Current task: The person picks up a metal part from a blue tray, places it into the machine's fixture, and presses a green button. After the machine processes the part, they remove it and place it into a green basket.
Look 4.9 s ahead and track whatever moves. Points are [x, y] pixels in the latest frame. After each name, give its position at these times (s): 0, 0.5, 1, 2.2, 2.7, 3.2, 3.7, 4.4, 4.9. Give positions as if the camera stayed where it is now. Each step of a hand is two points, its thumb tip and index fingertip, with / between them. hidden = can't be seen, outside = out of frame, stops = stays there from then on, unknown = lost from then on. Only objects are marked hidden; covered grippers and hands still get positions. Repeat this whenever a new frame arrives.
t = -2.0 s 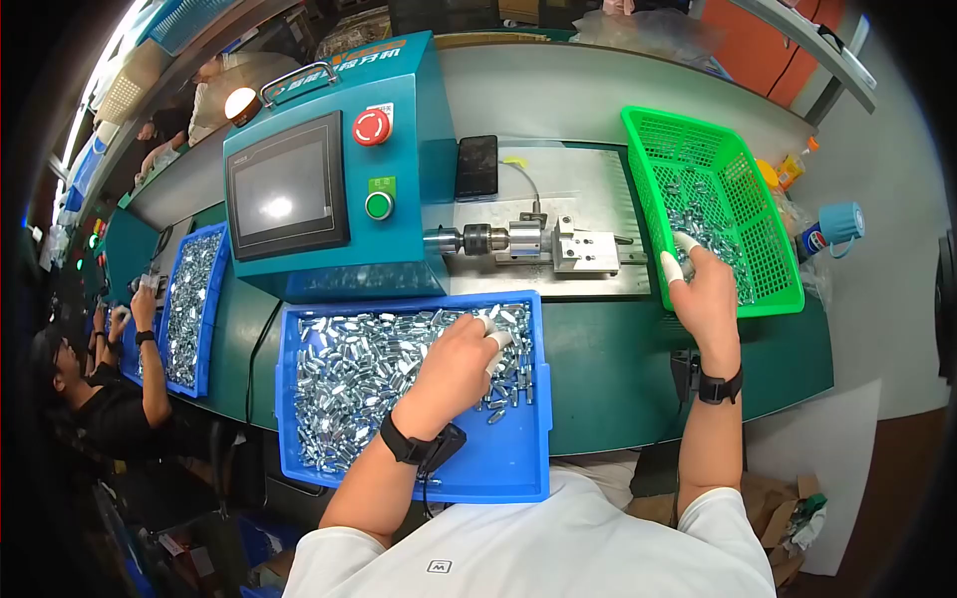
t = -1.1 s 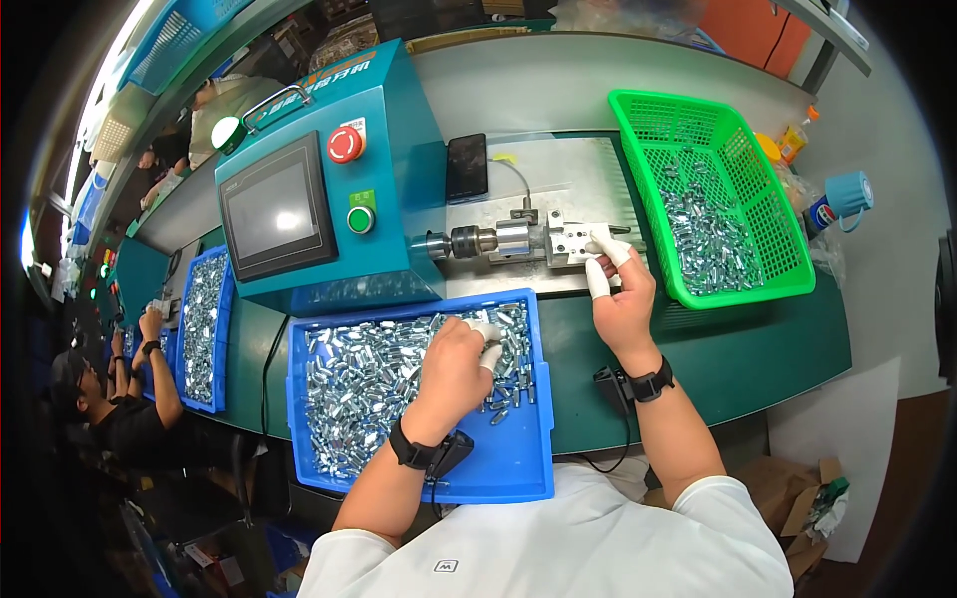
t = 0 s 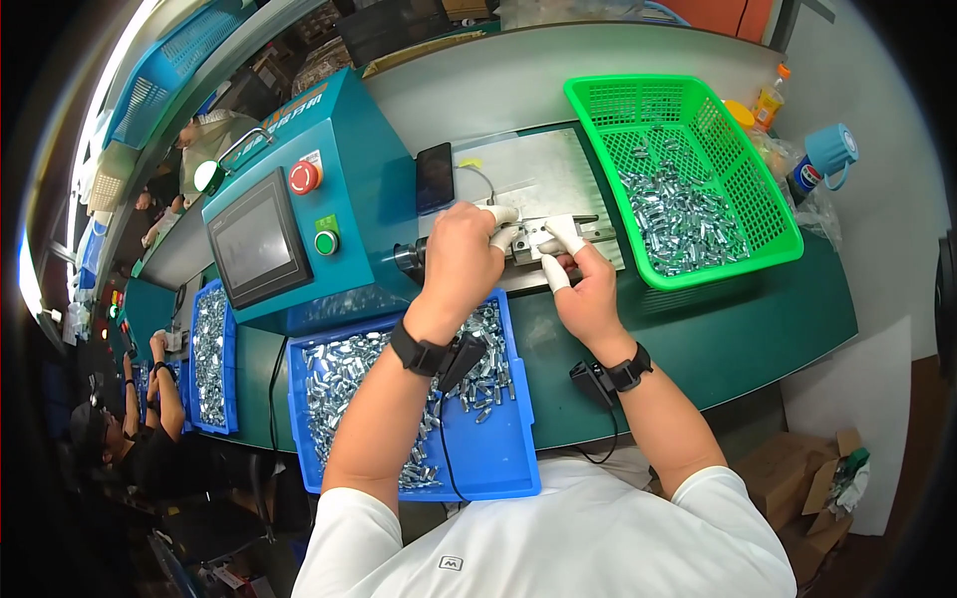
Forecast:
small silver metal part: hidden hidden hidden hidden hidden hidden [455, 311] [514, 235] hidden
left hand: [502, 233]/[507, 216] [494, 241]/[511, 223] [472, 348]/[475, 322] [467, 350]/[462, 325] [468, 350]/[462, 326] [463, 346]/[465, 328] [456, 328]/[458, 301] [506, 246]/[506, 234] [500, 235]/[510, 222]
right hand: [553, 267]/[547, 224] [531, 270]/[530, 228] [514, 287]/[507, 236] [539, 262]/[536, 219] [532, 257]/[512, 231] [630, 226]/[638, 199] [555, 246]/[546, 222] [551, 252]/[543, 227] [545, 255]/[539, 228]

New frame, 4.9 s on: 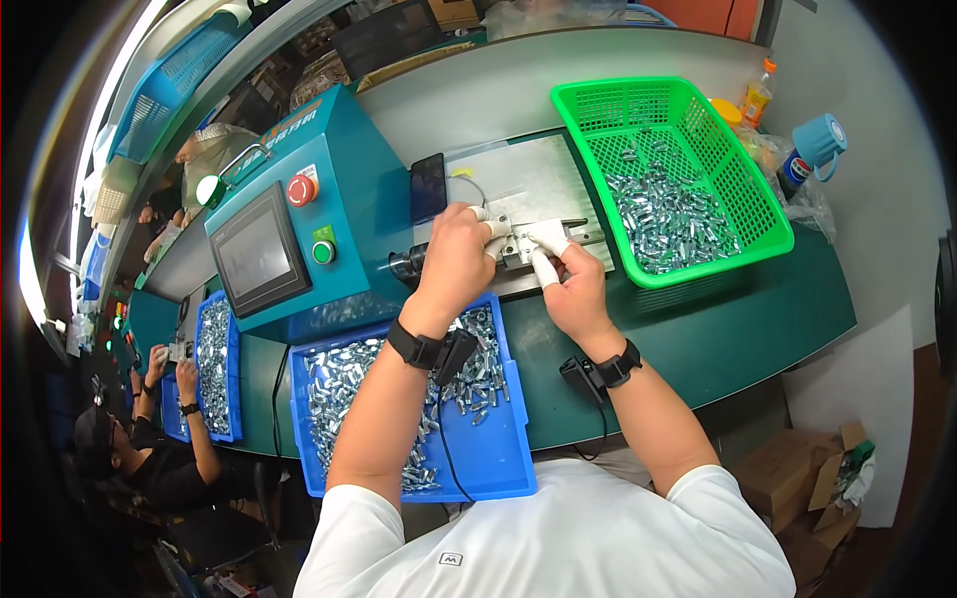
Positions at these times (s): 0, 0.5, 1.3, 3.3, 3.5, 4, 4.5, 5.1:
small silver metal part: hidden hidden hidden hidden hidden [459, 327] [484, 279] [507, 231]
left hand: [492, 241]/[501, 229] [463, 345]/[466, 326] [469, 349]/[467, 333] [463, 358]/[463, 331] [458, 354]/[459, 334] [451, 334]/[458, 321] [476, 289]/[476, 275] [488, 238]/[497, 225]
right hand: [536, 260]/[529, 233] [510, 288]/[503, 240] [512, 293]/[506, 241] [546, 243]/[551, 199] [557, 247]/[559, 209] [547, 252]/[547, 218] [541, 253]/[541, 222] [534, 253]/[532, 224]

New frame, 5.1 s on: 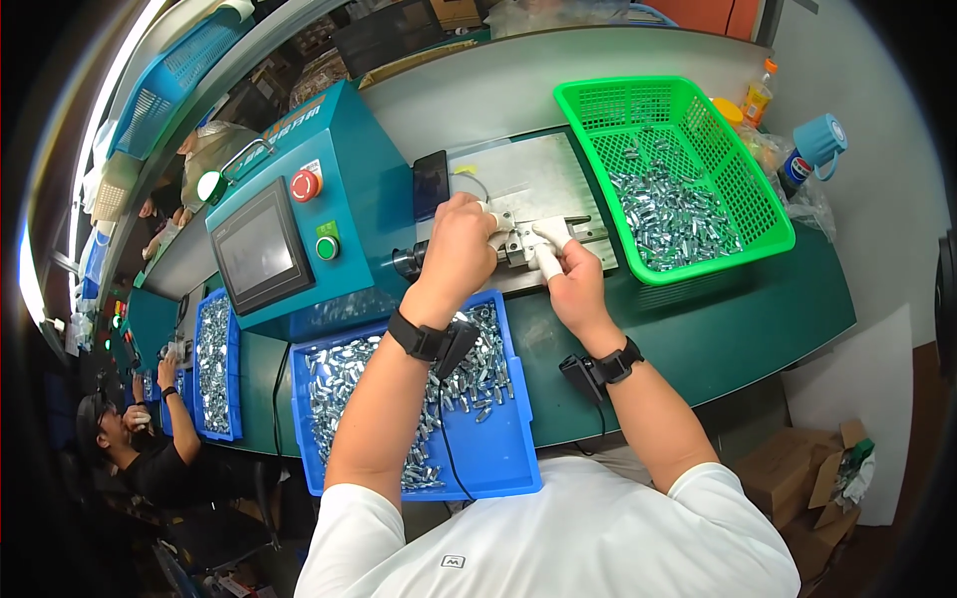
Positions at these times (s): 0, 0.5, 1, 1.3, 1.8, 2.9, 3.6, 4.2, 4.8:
small silver metal part: hidden hidden hidden hidden hidden hidden [476, 344] [478, 310] [508, 229]
left hand: [490, 235]/[499, 223] [468, 342]/[474, 328] [473, 347]/[476, 333] [476, 350]/[480, 337] [492, 366]/[496, 340] [480, 350]/[482, 329] [482, 347]/[479, 336] [478, 320]/[476, 301] [473, 240]/[493, 227]
right hand: [536, 250]/[534, 221] [514, 271]/[505, 235] [513, 279]/[503, 236] [511, 282]/[502, 237] [516, 271]/[507, 235] [595, 216]/[615, 173] [552, 252]/[562, 210] [544, 256]/[551, 217] [538, 258]/[539, 224]

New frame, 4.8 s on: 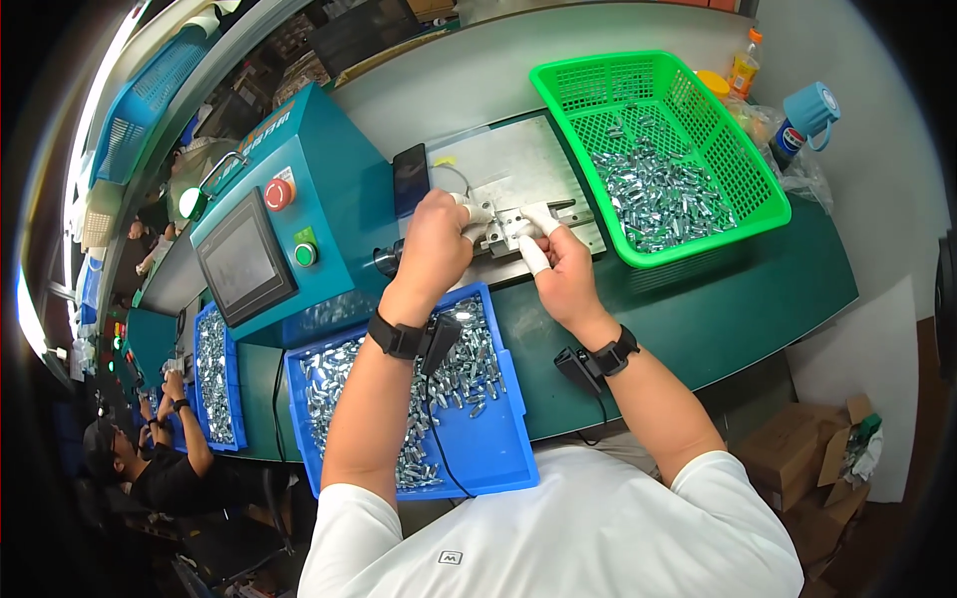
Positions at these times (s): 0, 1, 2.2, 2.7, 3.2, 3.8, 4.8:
small silver metal part: hidden hidden hidden hidden [454, 318] [493, 222] hidden
left hand: [457, 232]/[476, 217] [464, 345]/[467, 328] [461, 345]/[463, 330] [460, 337]/[457, 313] [457, 330]/[454, 315] [478, 228]/[488, 211] [457, 345]/[459, 327]
right hand: [524, 246]/[523, 211] [495, 279]/[487, 229] [507, 246]/[488, 211] [581, 189]/[602, 146] [534, 244]/[555, 190] [522, 250]/[533, 204] [496, 289]/[492, 227]

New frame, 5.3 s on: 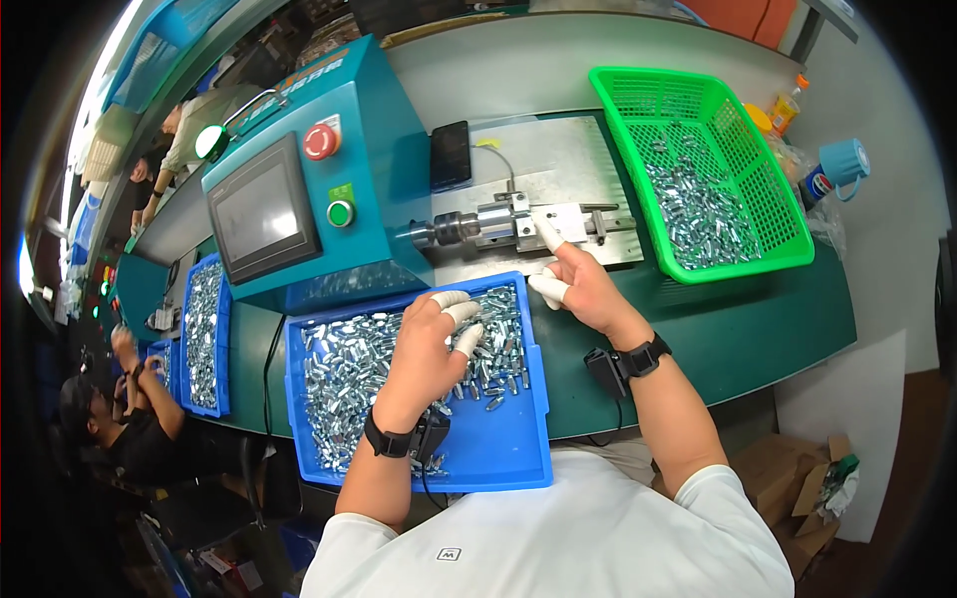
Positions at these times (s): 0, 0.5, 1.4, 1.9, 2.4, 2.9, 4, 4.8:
sliding metal fixture block: [558, 224] [579, 220] [576, 224] [572, 224] [565, 223] [569, 223] hidden [572, 225]
small silver metal part: hidden hidden hidden hidden [516, 251] [542, 208] hidden [549, 212]
left hand: [476, 330]/[477, 311] [476, 329]/[481, 307] [487, 336]/[495, 318] [479, 335]/[486, 320] [505, 260]/[515, 241] [514, 219]/[529, 209] [495, 335]/[499, 313] [506, 359]/[511, 328]
right hand: [531, 284]/[534, 218] [577, 252]/[575, 207] [653, 197]/[671, 164] [596, 236]/[616, 192] [578, 247]/[597, 203] [554, 256]/[560, 215] unknown

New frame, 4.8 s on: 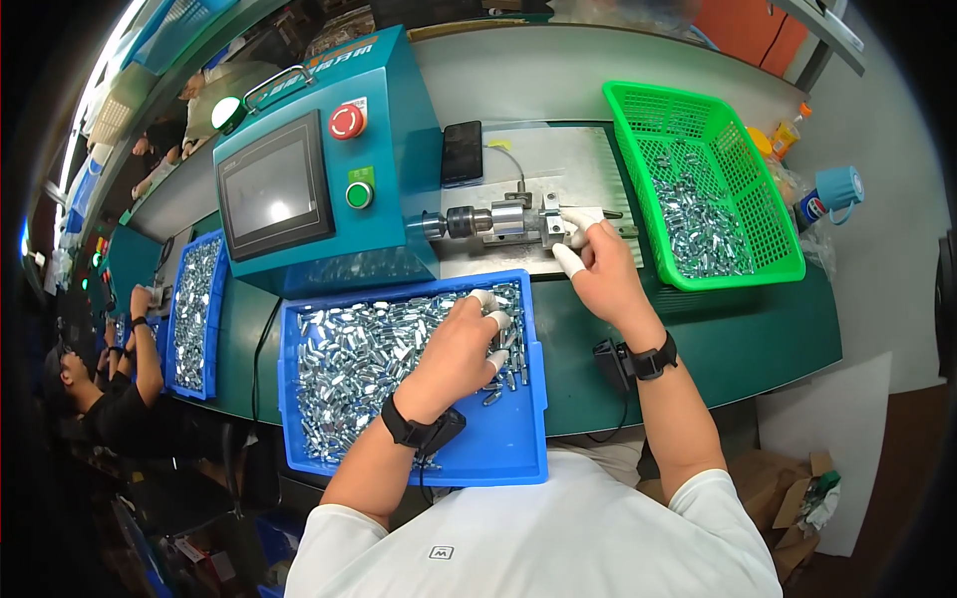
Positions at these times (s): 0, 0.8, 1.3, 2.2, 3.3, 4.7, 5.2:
left hand: [500, 355]/[506, 324] [499, 334]/[503, 315] [490, 332]/[493, 320] [500, 291]/[509, 268] [507, 274]/[521, 253] [472, 326]/[476, 300] [470, 330]/[468, 298]
right hand: [560, 255]/[562, 210] [628, 209]/[649, 171] [593, 239]/[616, 198] [573, 245]/[592, 205] [540, 263]/[541, 216] [534, 272]/[534, 219] [557, 241]/[552, 200]

